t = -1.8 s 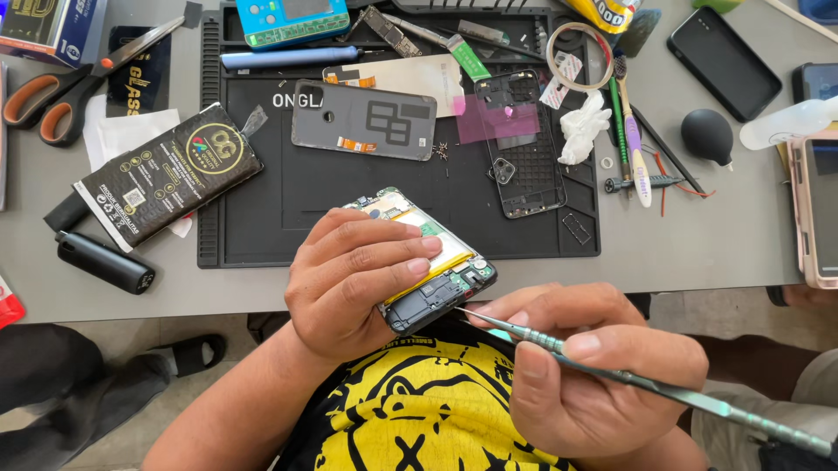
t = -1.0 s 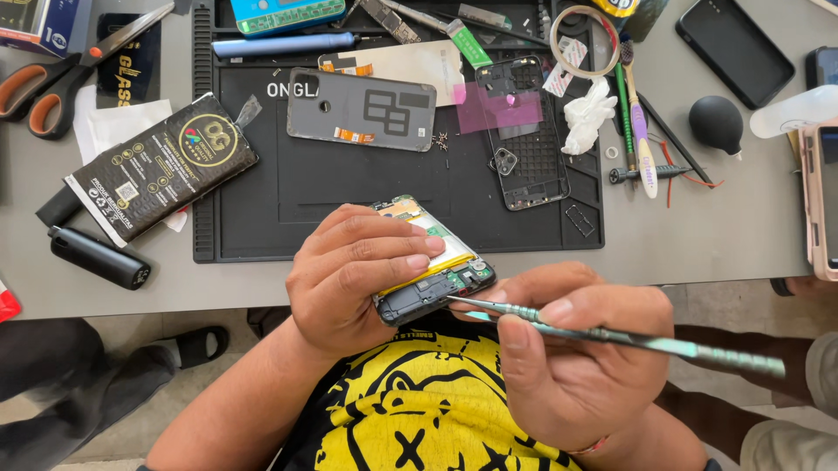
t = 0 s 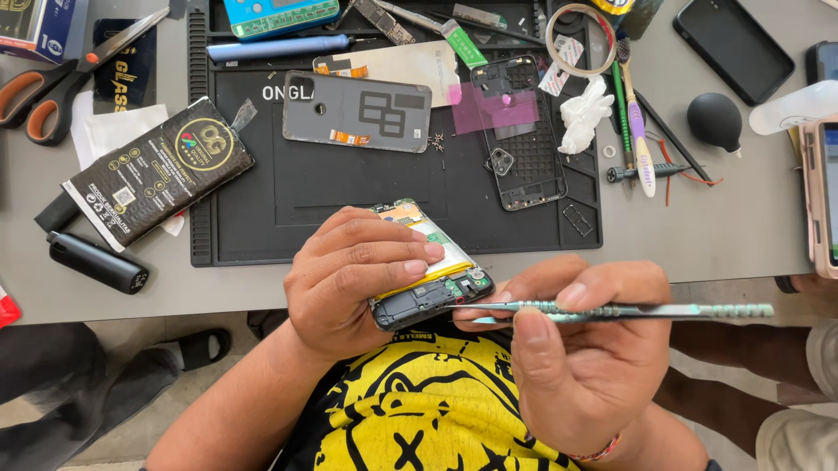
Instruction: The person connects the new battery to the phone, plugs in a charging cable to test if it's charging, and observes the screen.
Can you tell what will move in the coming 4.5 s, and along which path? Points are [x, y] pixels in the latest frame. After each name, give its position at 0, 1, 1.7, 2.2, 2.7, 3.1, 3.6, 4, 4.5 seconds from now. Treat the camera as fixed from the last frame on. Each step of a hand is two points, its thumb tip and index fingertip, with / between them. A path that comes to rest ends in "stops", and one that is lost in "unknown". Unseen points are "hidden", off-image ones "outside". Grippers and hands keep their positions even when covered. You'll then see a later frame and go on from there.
opened smartphone with printed screen film: [416, 262] [379, 252] [437, 216] [490, 256] [502, 253] [500, 251] [501, 252] [453, 231] [443, 268]
green metal tweezers: [609, 310] hidden hidden outside outside outside outside outside hidden
black rubber air blower: [714, 119] [732, 119] [786, 111] [706, 298] [734, 333] [745, 326] [746, 348] [735, 221] [676, 87]
left hand: [421, 301]/[422, 276] [375, 330]/[408, 299] [412, 229]/[470, 224] [452, 264]/[512, 260] [460, 267]/[526, 263] [458, 262]/[521, 258] [468, 258]/[525, 262] [444, 255]/[491, 266] [467, 341]/[470, 340]
right hand: [530, 326]/[574, 310] [730, 167]/[742, 157] [797, 140]/[817, 79] outside/[788, 337] outside/[771, 368] outside/[765, 351] outside/[757, 375] [823, 189]/[740, 227] [654, 78]/[680, 83]

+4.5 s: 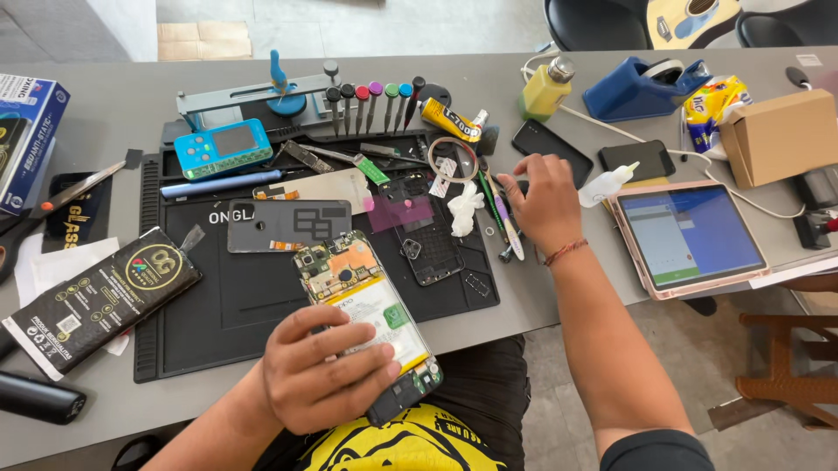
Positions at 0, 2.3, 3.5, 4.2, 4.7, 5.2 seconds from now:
opened smartphone with printed screen film: [367, 327] hidden hidden hidden hidden [624, 280]
black rubber air blower: [521, 187] hidden hidden [524, 165] stops
white charging cable: hidden outside outside [815, 303] [789, 346] outside
right hand: [504, 183]/[521, 185] outside outside [758, 352]/[749, 362] [757, 436]/[777, 443] outside

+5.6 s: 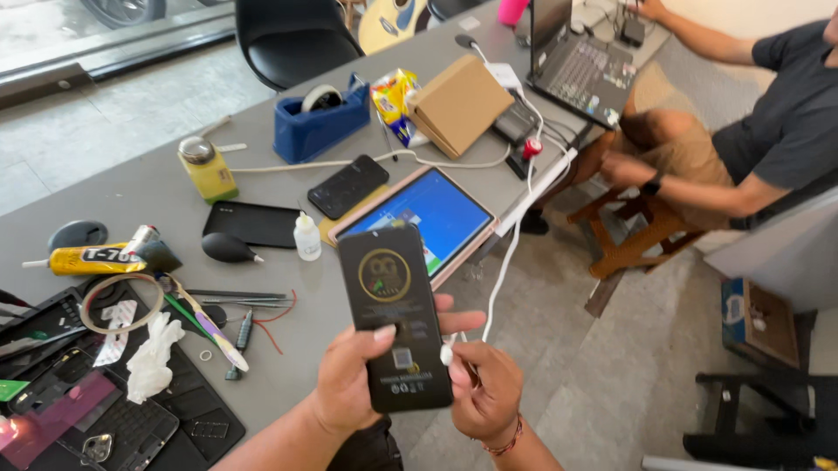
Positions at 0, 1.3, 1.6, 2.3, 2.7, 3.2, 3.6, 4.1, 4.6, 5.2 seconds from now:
opened smartphone with printed screen film: [394, 318] [358, 311] [355, 300] [349, 299] [360, 297] [385, 319] [341, 289] [348, 289] [341, 276] [323, 261]
white charging cable: [505, 262] [475, 286] [472, 276] [460, 293] [458, 273] [466, 265] [497, 303] [484, 292] [488, 291] [496, 289]
flat brown cardboard box: [461, 105] [463, 105] [456, 87] [444, 82] [442, 91] stops
left hand: [392, 342]/[449, 311] [360, 316]/[401, 302] [355, 311]/[396, 298] [349, 312]/[390, 297] [366, 302]/[398, 279] [395, 341]/[419, 303] [335, 289]/[365, 260] [340, 291]/[372, 262] [348, 294]/[380, 254] [337, 287]/[367, 246]
right hand: [463, 385]/[453, 364] [475, 125]/[487, 133] [457, 109]/[468, 102] [440, 116]/[436, 123] [476, 205]/[460, 204] [461, 339]/[449, 335] [428, 377]/[431, 411] [403, 358]/[410, 392] [407, 369]/[404, 402] [443, 397]/[426, 387]

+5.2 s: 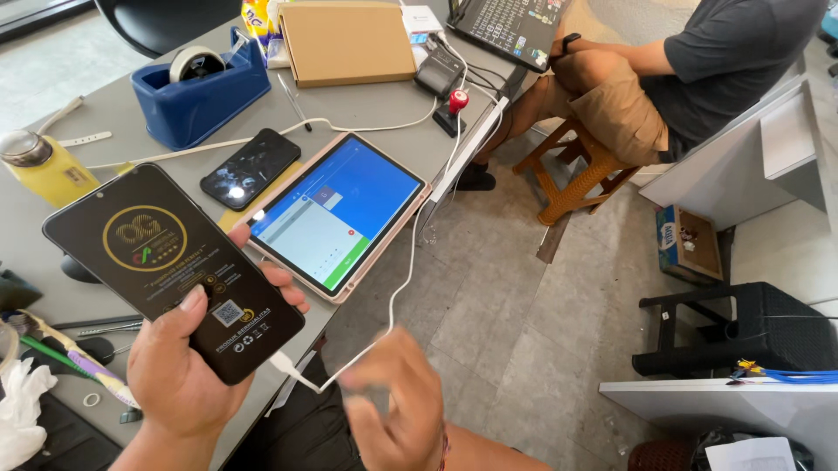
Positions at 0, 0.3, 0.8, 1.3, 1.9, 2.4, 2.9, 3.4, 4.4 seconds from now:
opened smartphone with printed screen film: [179, 272] [189, 275] [206, 293] [224, 301] [221, 314] [185, 319] [162, 302] [317, 327] [308, 319]
white charging cable: [411, 268] [405, 265] [396, 269] [386, 268] [378, 274] [382, 272] [373, 271] [372, 241] [399, 240]
left hand: [199, 303]/[247, 241] [212, 305]/[262, 246] [223, 320]/[274, 267] [248, 330]/[294, 299] [244, 339]/[282, 268] [213, 349]/[235, 257] [217, 352]/[212, 264] [301, 360]/[291, 280] [310, 370]/[301, 290]
right hand: [355, 408]/[340, 396] [300, 447]/[315, 453] [299, 375]/[312, 380] [289, 368]/[297, 368] [327, 414]/[336, 390] [306, 387]/[308, 378] [350, 373]/[362, 342] [386, 342]/[380, 339] [380, 347]/[374, 374]

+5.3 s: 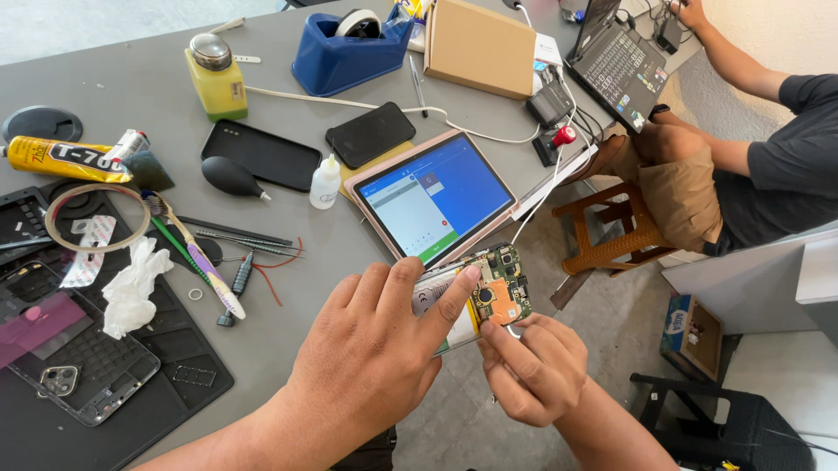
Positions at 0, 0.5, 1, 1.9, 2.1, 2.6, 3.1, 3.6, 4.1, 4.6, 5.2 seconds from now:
opened smartphone with printed screen film: [452, 301] [446, 276] [381, 225] [387, 220] [379, 222] [381, 212] [410, 214] [432, 225] [427, 227] [415, 220] [404, 226]
white charging cable: [526, 222] [535, 229] [509, 264] [524, 255] [531, 258] [533, 257] [549, 262] [536, 266] [533, 256] [498, 263] [483, 270]
left hand: [423, 336]/[474, 276] [434, 334]/[458, 245] [391, 252]/[409, 216] [376, 230]/[403, 199] [370, 231]/[392, 200] [380, 242]/[413, 208] [420, 262]/[438, 222] [440, 265]/[458, 235] [431, 265]/[456, 240] [370, 227]/[449, 229] [368, 222]/[435, 219]
right hand: [493, 339]/[506, 371] [493, 328]/[508, 346] [443, 335]/[435, 335] [432, 321]/[437, 311] [432, 317]/[438, 309] [430, 313]/[434, 307] [469, 323]/[460, 310] [367, 410]/[368, 417] [343, 381]/[347, 386] [350, 378]/[354, 387] [389, 366]/[429, 348]

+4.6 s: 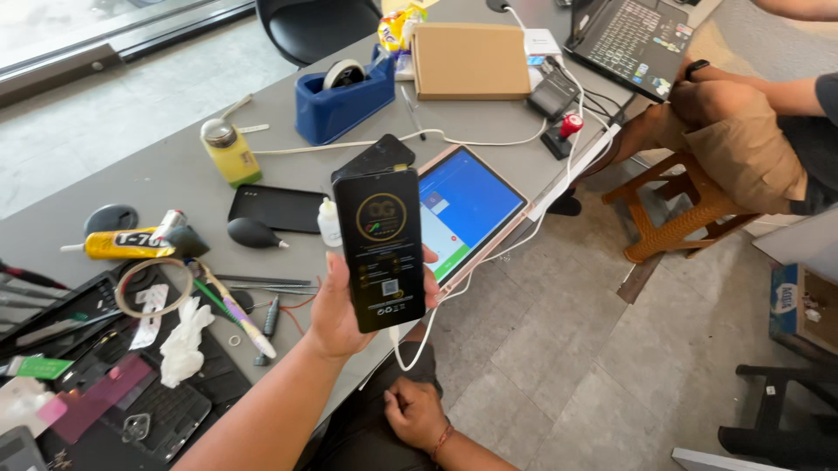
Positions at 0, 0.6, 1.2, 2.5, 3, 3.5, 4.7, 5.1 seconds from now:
opened smartphone with printed screen film: [381, 249] [370, 256] [348, 240] [343, 287] [348, 289] [350, 288] [335, 283] [354, 292]
white charging cable: [469, 275] [452, 285] [412, 281] [414, 294] [413, 293] [414, 295] [418, 284] [468, 252]
left hand: [334, 264]/[420, 250] [332, 259]/[402, 243] [310, 240]/[380, 239] [313, 289]/[369, 276] [314, 290]/[380, 282] [315, 299]/[380, 289] [307, 301]/[358, 267] [363, 317]/[349, 262]
right hand: [390, 401]/[394, 410] [430, 386]/[469, 363] [413, 360]/[446, 346] [413, 363]/[439, 348] [416, 367]/[444, 349] [415, 371]/[442, 353] [461, 358]/[475, 345] [377, 352]/[385, 321]

